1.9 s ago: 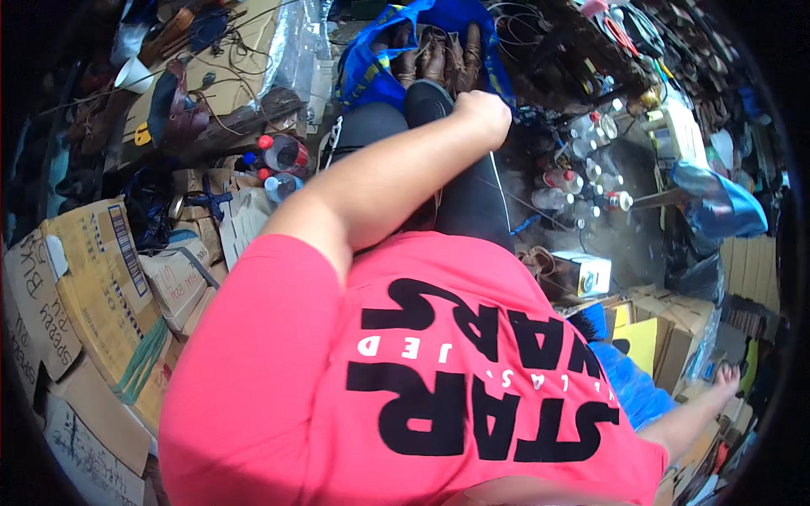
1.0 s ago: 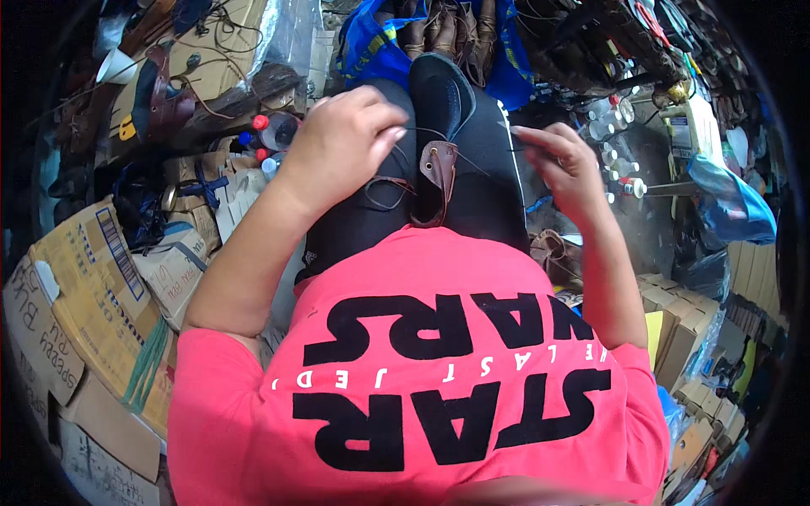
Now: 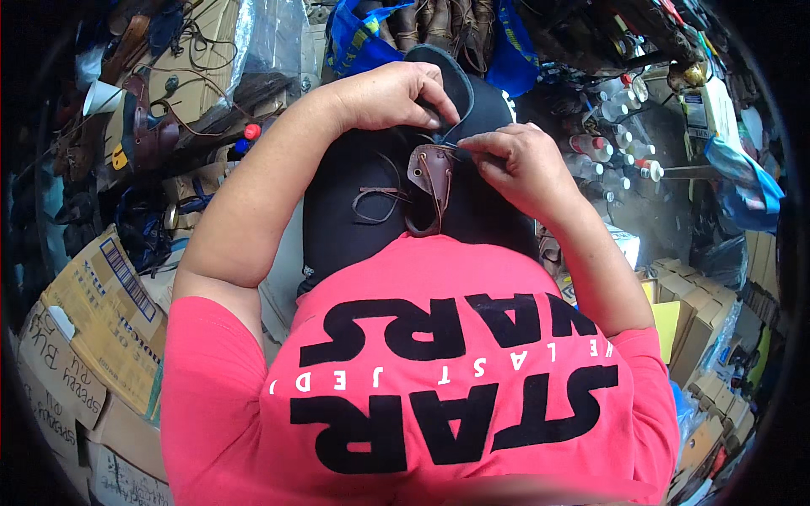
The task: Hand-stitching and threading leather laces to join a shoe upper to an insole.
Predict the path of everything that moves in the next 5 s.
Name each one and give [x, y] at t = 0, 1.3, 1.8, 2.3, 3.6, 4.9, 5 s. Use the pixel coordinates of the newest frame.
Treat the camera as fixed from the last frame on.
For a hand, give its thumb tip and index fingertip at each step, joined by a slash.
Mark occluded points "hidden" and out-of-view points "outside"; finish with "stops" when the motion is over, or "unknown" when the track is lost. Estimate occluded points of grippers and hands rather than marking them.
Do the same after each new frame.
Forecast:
dark stitching thread: [461, 156] [489, 173] [458, 160] [390, 163] [477, 172] [364, 134] [362, 133]
left hand: [435, 130]/[453, 122] [423, 120]/[458, 124] [432, 131]/[459, 127] [437, 132]/[464, 127] [421, 172]/[428, 165] [230, 114]/[233, 107] [244, 123]/[248, 115]
right hand: [484, 158]/[470, 145] [485, 140]/[471, 137] [487, 148]/[472, 140] [484, 143]/[470, 138] [488, 149]/[463, 143] [477, 168]/[457, 145] [474, 169]/[457, 146]

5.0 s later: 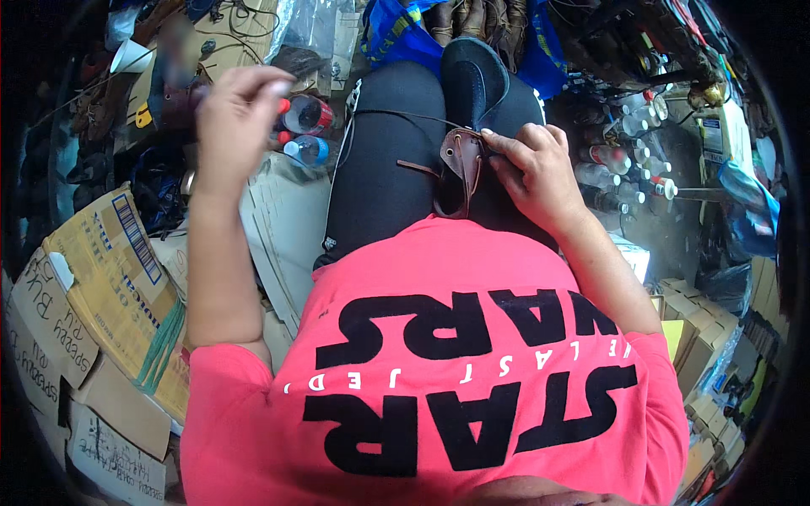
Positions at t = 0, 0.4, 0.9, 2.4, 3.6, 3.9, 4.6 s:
dark stitching thread: [399, 113] [451, 121] [500, 166] [502, 164] [495, 155] [491, 151] [506, 156]
metal stitching needle: hidden [457, 127] [461, 135] [471, 135] [485, 136] [479, 138] [514, 133]
left hand: [283, 88]/[286, 82] [411, 131]/[426, 123] [420, 134]/[443, 128] [439, 136]/[449, 132] [444, 144]/[453, 131] [456, 138]/[456, 131] [448, 134]/[457, 130]
right hand: [502, 161]/[488, 136] [507, 158]/[490, 140] [517, 147]/[493, 138] [514, 141]/[493, 133] [501, 149]/[490, 125] [488, 142]/[487, 129] [545, 144]/[546, 137]

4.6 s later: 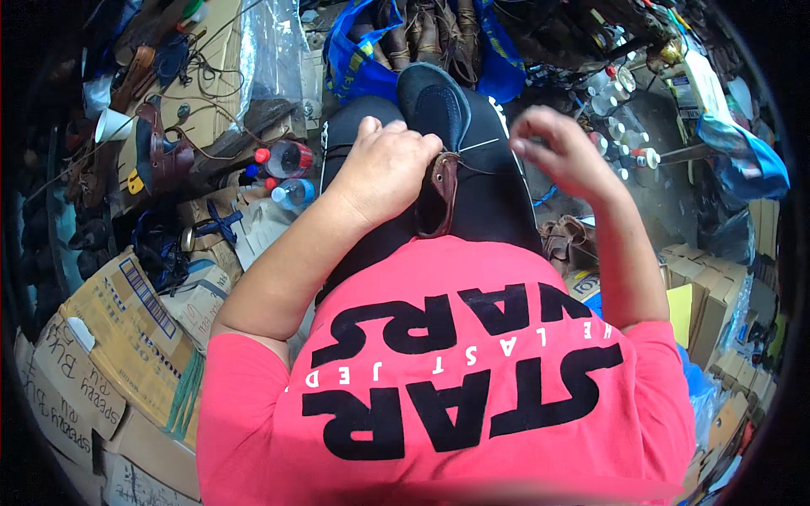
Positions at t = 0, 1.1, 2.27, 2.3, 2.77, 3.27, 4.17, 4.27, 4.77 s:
brown leather shoe upper with black insole: [440, 149] [400, 163] [430, 146] [431, 147] [429, 149] [429, 149] [429, 149] [429, 149] [429, 163]
dark stitching thread: [476, 168] [463, 139] [357, 143] [359, 144] [480, 162] [505, 156] [488, 143] [485, 147] [465, 153]
metal stitching needle: [480, 144] hidden hidden hidden hidden hidden hidden hidden [464, 136]
left hand: [417, 158]/[425, 153] [341, 175]/[355, 168] [264, 165]/[275, 154] [262, 163]/[273, 152] [294, 144]/[310, 172] [48, 160]/[39, 159] [211, 152]/[198, 168] [183, 165]/[178, 176] [432, 143]/[433, 124]
right hand: [511, 148]/[511, 141] [546, 136]/[544, 134] [438, 137]/[454, 128] [439, 135]/[453, 123] [582, 157]/[559, 160] [705, 214]/[705, 208] [568, 136]/[576, 146] [572, 143]/[576, 151] [484, 136]/[477, 127]

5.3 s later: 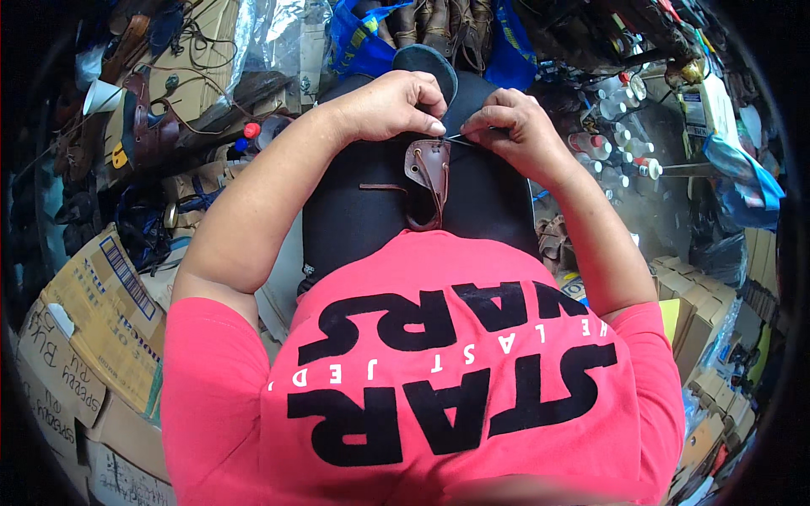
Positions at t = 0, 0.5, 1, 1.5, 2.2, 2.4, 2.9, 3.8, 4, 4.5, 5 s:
brown leather shoe upper with black insole: [430, 144] [431, 141] [431, 140] [427, 148] [425, 140] [425, 140] [425, 140] [455, 145] [454, 142] [447, 159] [444, 154]
dark stitching thread: [466, 144] [381, 142] [378, 142] [410, 144] [450, 147] [469, 138] [473, 154] [324, 165] [324, 165] [467, 170] [484, 190]
metal stitching needle: [453, 137] [446, 139] [443, 139] hidden hidden hidden hidden hidden hidden hidden [501, 165]
left hand: [437, 134]/[427, 123] [430, 135]/[446, 129] [425, 134]/[448, 130] [428, 120]/[437, 108] [358, 175]/[364, 153] [277, 99]/[278, 129] [274, 79]/[275, 114] [437, 201]/[450, 151] [438, 195]/[448, 146] [470, 136]/[474, 111] [467, 136]/[475, 114]
right hand: [478, 137]/[470, 131] [471, 150]/[461, 142] [474, 146]/[457, 143] [460, 136]/[453, 134] [479, 153]/[483, 136] [577, 82]/[554, 85] [577, 111]/[576, 147] [466, 127]/[477, 121] [461, 121]/[480, 124] [476, 169]/[494, 166] [517, 190]/[530, 191]

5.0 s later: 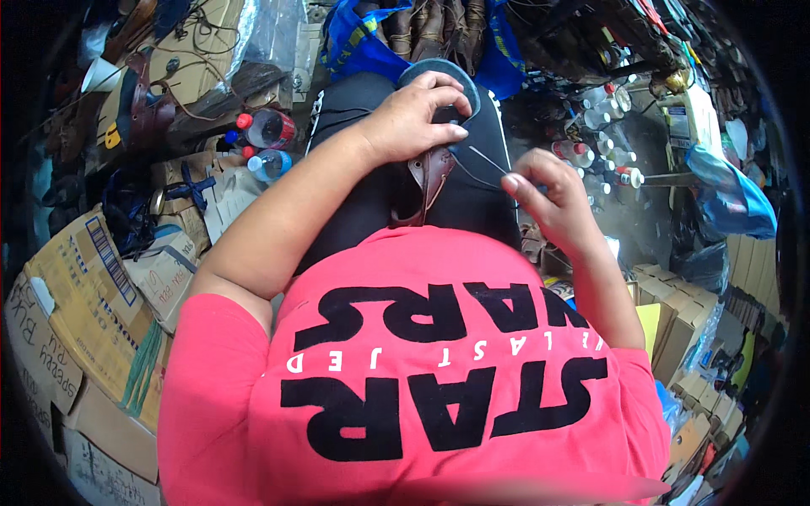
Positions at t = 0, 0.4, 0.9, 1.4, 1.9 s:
dark stitching thread: [475, 176] [464, 163] [461, 157] [464, 157] [458, 152]
metal stitching needle: [489, 161] [465, 149] [461, 149] [458, 149] [442, 144]
left hand: [456, 134]/[465, 114] [432, 138]/[467, 118] [433, 136]/[466, 116] [433, 137]/[467, 117] [421, 127]/[439, 100]
right hand: [504, 185]/[515, 187] [492, 164]/[483, 151] [488, 161]/[479, 151] [484, 159]/[473, 148] [469, 157]/[464, 145]

